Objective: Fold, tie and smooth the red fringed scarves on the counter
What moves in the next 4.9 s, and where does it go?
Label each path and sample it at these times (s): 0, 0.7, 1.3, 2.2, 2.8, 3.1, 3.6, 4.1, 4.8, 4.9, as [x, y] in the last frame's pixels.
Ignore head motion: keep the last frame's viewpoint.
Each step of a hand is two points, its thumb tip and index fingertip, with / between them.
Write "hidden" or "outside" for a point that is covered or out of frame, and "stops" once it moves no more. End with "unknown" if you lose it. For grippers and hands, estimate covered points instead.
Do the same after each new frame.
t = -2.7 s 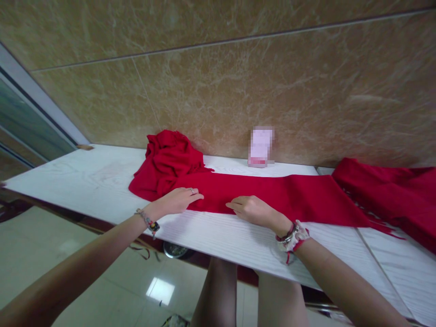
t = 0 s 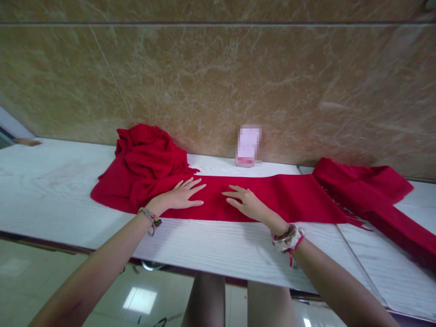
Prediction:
right hand: [226, 204]/[221, 195] [219, 231]/[210, 211] [221, 217]/[215, 200] [234, 199]/[240, 183] [240, 199]/[241, 185] [237, 194]/[240, 180] [239, 195]/[244, 180] [265, 220]/[255, 189] [267, 216]/[259, 186] [271, 220]/[259, 187]

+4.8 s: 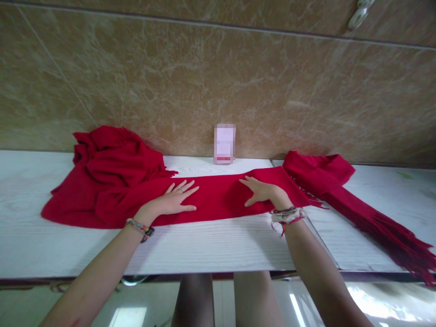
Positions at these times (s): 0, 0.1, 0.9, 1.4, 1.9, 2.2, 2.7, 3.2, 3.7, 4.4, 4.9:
left hand: [196, 209]/[198, 188] [196, 207]/[198, 188] [195, 206]/[196, 187] [191, 196]/[189, 182] [193, 201]/[191, 183] [188, 219]/[195, 188] [198, 210]/[202, 191] [197, 204]/[197, 186] [195, 207]/[194, 186] [190, 196]/[191, 182] [190, 193]/[186, 180]
right hand: [245, 210]/[237, 182] [249, 212]/[237, 183] [223, 212]/[221, 185] [212, 209]/[211, 185] [209, 213]/[211, 186] [212, 218]/[210, 188] [217, 211]/[215, 186] [210, 211]/[205, 193] [205, 210]/[202, 191] [205, 207]/[203, 188] [192, 194]/[192, 182]

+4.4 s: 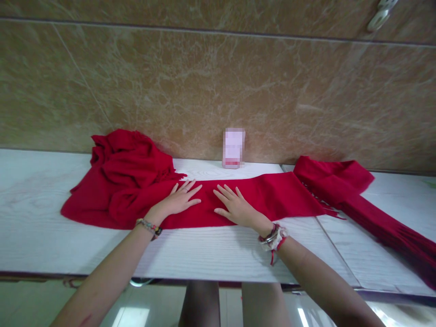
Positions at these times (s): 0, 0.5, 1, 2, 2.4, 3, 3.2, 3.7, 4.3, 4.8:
red fringed scarf: [208, 203] [208, 203] [208, 203] [199, 198] [200, 197] [246, 186] [258, 188] [258, 203] [236, 187] [227, 192]
left hand: [199, 199]/[200, 185] [198, 196]/[195, 183] [198, 197]/[194, 183] [206, 183]/[202, 184] [210, 176]/[206, 178] [262, 149]/[263, 150] [284, 146]/[290, 146] [293, 171]/[292, 168] [260, 204]/[274, 202] [248, 210]/[267, 210]
right hand: [213, 211]/[212, 192] [201, 197]/[201, 185] [237, 193]/[240, 182] [206, 213]/[205, 214] [214, 216]/[212, 217] [298, 195]/[283, 188] [339, 188]/[318, 179] [328, 211]/[313, 197] [325, 210]/[308, 194] [321, 212]/[304, 202]

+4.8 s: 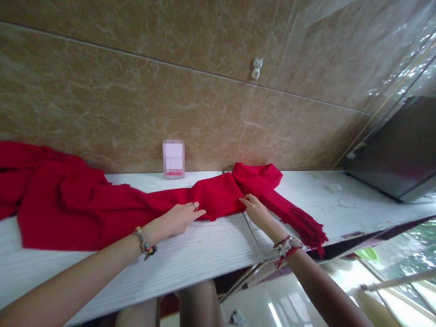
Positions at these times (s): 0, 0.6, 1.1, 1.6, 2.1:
left hand: [184, 217]/[205, 214] [212, 191]/[206, 182] [208, 193]/[199, 185] stops
right hand: [246, 207]/[236, 201] [216, 183]/[215, 175] [221, 185]/[220, 177] unknown

